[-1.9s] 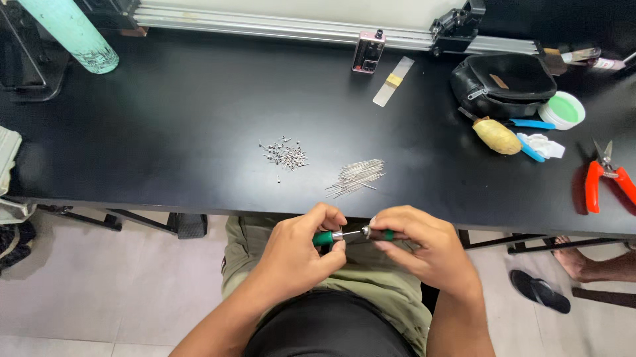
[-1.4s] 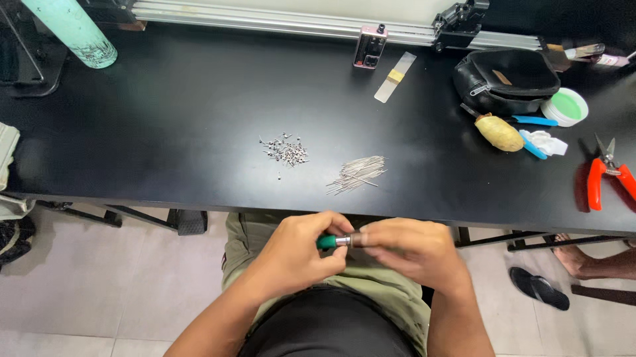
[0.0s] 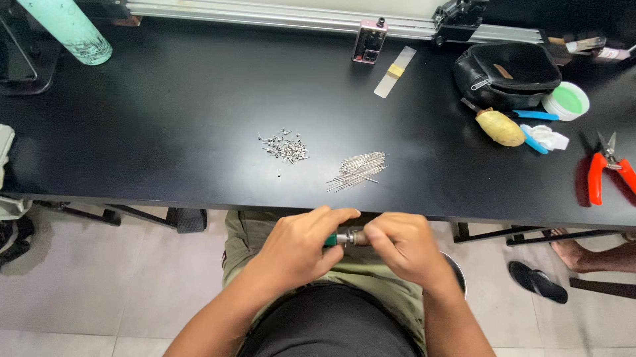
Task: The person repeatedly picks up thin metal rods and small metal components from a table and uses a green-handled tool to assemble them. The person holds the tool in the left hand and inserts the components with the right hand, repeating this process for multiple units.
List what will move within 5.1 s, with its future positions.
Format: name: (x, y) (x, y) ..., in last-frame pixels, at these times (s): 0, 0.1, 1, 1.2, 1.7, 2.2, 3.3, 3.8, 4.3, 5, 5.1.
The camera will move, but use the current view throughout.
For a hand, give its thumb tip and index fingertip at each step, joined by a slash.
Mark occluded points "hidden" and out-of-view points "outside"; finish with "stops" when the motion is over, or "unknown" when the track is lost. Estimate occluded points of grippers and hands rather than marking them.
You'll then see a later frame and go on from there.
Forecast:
green-handled mandrel tool with thin pin: (335, 239) (336, 239) (303, 218) (317, 229) (330, 238) (334, 247) (343, 241) (338, 237) (331, 239) (305, 195) (284, 172)
green-handled winding tool with metal collar: (363, 238) (364, 240) hidden hidden hidden hidden (366, 240) (361, 234) (363, 238) (410, 186) (402, 176)
thin metal rod: hidden hidden hidden hidden hidden (358, 233) (353, 240) (345, 245) (344, 241) hidden hidden
left hand: (339, 240)/(355, 216) (337, 239)/(354, 211) (325, 223)/(325, 198) (338, 229)/(342, 215) (344, 241)/(350, 234) (352, 254)/(358, 244) (336, 245)/(355, 231) (332, 241)/(341, 234) (330, 241)/(343, 234) (317, 201)/(310, 164) (301, 171)/(288, 144)
right hand: (366, 226)/(368, 245) (368, 224)/(370, 256) (374, 168)/(374, 168) (374, 175)/(375, 165) (386, 184)/(382, 197) (371, 222)/(363, 219) (372, 222)/(377, 254) (369, 237)/(358, 223) (361, 243)/(355, 235) (397, 194)/(393, 167) (391, 179)/(385, 164)

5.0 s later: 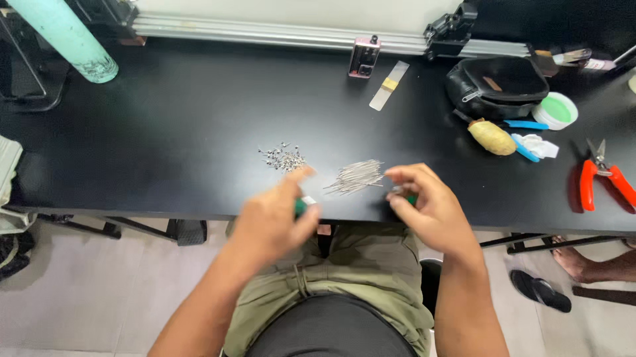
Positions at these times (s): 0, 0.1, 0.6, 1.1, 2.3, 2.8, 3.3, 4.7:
green-handled mandrel tool with thin pin: (302, 205) (282, 182) (314, 232) (331, 249) (333, 246) (331, 247) (332, 246) (292, 210)
green-handled winding tool with metal collar: (404, 195) (397, 185) hidden hidden (365, 244) (363, 244) (360, 244) hidden
thin metal rod: hidden hidden hidden (356, 246) (350, 263) (345, 255) (347, 241) hidden
left hand: (314, 211)/(307, 175) (298, 182)/(286, 155) (331, 231)/(333, 213) (349, 253)/(361, 241) (343, 258)/(342, 238) (335, 248)/(344, 236) (338, 248)/(354, 221) (314, 213)/(312, 191)
right hand: (392, 203)/(388, 177) (386, 188)/(380, 174) (376, 177)/(380, 181) (363, 231)/(369, 235) (365, 250)/(366, 242) (365, 249)/(356, 242) (364, 236)/(361, 249) (369, 175)/(371, 178)

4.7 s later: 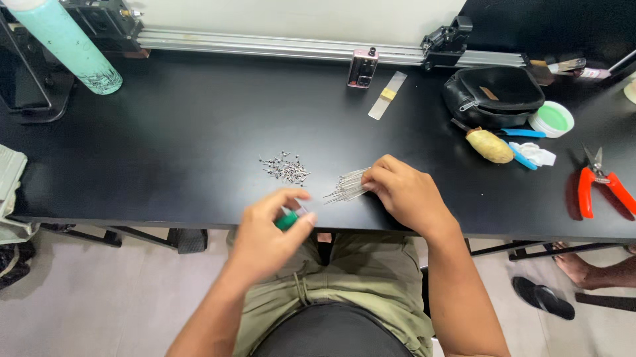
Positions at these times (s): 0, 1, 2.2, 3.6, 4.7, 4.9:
green-handled mandrel tool with thin pin: (289, 219) (326, 251) (330, 258) (303, 218) (330, 259) (330, 259)
green-handled winding tool with metal collar: hidden (380, 239) (361, 255) (398, 204) hidden hidden
thin metal rod: hidden (340, 233) (343, 266) hidden hidden hidden
left hand: (311, 221)/(309, 200) (335, 260)/(342, 240) (332, 259)/(341, 249) (316, 225)/(313, 182) (346, 263)/(358, 252) (342, 265)/(355, 252)
right hand: (366, 183)/(368, 186) (376, 248)/(365, 227) (363, 261)/(358, 252) (387, 216)/(383, 186) (358, 240)/(363, 245) (359, 238)/(358, 239)

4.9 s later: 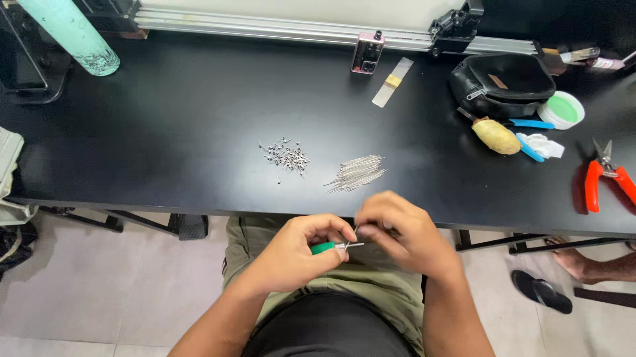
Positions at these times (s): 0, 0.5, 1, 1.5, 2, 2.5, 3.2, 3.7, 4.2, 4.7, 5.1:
green-handled mandrel tool with thin pin: (329, 247) (326, 238) (329, 242) (331, 242) (332, 245) (332, 246) (271, 187) (320, 240) (332, 242) (323, 242) (323, 237)
green-handled winding tool with metal collar: hidden (373, 233) (362, 240) (360, 240) (360, 244) (359, 247) hidden hidden hidden (379, 210) (370, 235)
thin metal rod: (353, 235) (336, 216) (346, 257) (343, 250) (348, 244) (350, 246) hidden hidden hidden hidden hidden
thin metal rod: hidden hidden hidden hidden hidden hidden hidden hidden (353, 228) (340, 235) (338, 228)
left hand: (341, 253)/(354, 241) (336, 246)/(338, 229) (337, 254)/(338, 229) (330, 240)/(349, 220) (334, 243)/(355, 217) (333, 246)/(350, 219) (299, 185)/(281, 160) (339, 241)/(347, 229) (334, 245)/(344, 229) (336, 245)/(343, 236) (335, 245)/(338, 227)
right hand: (359, 226)/(358, 227) (372, 242)/(369, 233) (364, 247)/(365, 237) (363, 243)/(358, 238) (364, 228)/(366, 254) (364, 230)/(368, 263) (373, 183)/(370, 176) (371, 180)/(371, 187) (369, 205)/(365, 213) (380, 221)/(361, 198) (370, 244)/(367, 235)

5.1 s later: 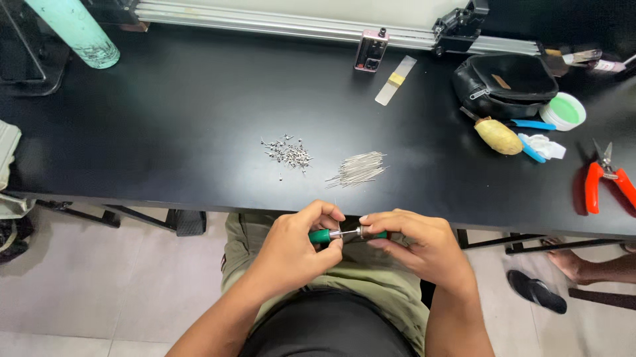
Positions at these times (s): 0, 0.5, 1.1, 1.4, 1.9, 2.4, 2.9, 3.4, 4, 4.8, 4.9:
green-handled mandrel tool with thin pin: (325, 235) (335, 239) (344, 240) (334, 240) (334, 240) (293, 189) (307, 221) (330, 245) (326, 234) (337, 238) (331, 240)
green-handled winding tool with metal collar: (373, 233) (363, 239) (363, 239) (362, 240) (361, 240) (413, 177) hidden hidden (371, 231) (362, 238) (363, 239)
thin metal rod: (340, 226) (351, 224) (350, 239) (348, 238) (352, 240) hidden hidden hidden hidden hidden hidden
thin metal rod: hidden hidden hidden hidden hidden hidden hidden (356, 234) (340, 226) (341, 248) (344, 252)
left hand: (337, 243)/(340, 224) (344, 251)/(337, 228) (337, 237)/(349, 232) (339, 241)/(355, 220) (336, 243)/(352, 215) (312, 188)/(304, 155) (327, 225)/(329, 209) (344, 251)/(357, 239) (337, 242)/(341, 225) (330, 240)/(336, 237) (334, 244)/(347, 225)
right hand: (372, 243)/(369, 234) (376, 228)/(381, 248) (368, 221)/(380, 255) (369, 227)/(382, 255) (366, 227)/(371, 258) (395, 177)/(387, 162) (373, 166)/(375, 172) (365, 218)/(367, 224) (370, 239)/(368, 232) (358, 246)/(354, 237) (361, 244)/(353, 235)

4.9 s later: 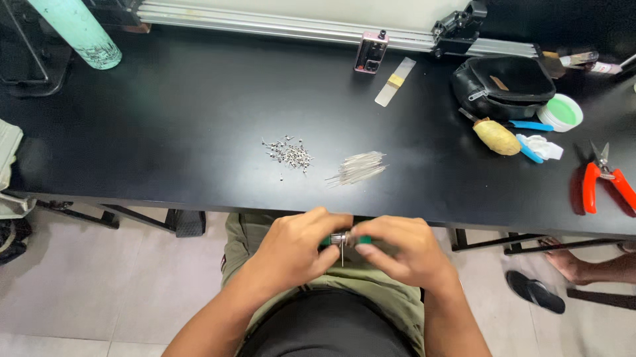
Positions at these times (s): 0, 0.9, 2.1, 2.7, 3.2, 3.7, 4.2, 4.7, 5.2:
green-handled mandrel tool with thin pin: (330, 240) (331, 242) (327, 237) (331, 242) (329, 239) (337, 246) (340, 241) (334, 243) (325, 225)
green-handled winding tool with metal collar: (362, 239) (360, 240) hidden (381, 218) (368, 234) (366, 246) (364, 237) (367, 242) (389, 208)
left hand: (333, 244)/(346, 226) (334, 244)/(349, 225) (336, 240)/(346, 226) (343, 249)/(351, 234) (340, 245)/(347, 229) (338, 249)/(354, 237) (336, 243)/(346, 239) (334, 243)/(348, 240) (331, 238)/(340, 188)
right hand: (360, 244)/(352, 235) (364, 233)/(359, 246) (371, 188)/(375, 194) (385, 227)/(369, 204) (381, 237)/(371, 247) (370, 224)/(393, 253) (369, 235)/(367, 243) (362, 245)/(356, 238) (382, 220)/(375, 201)

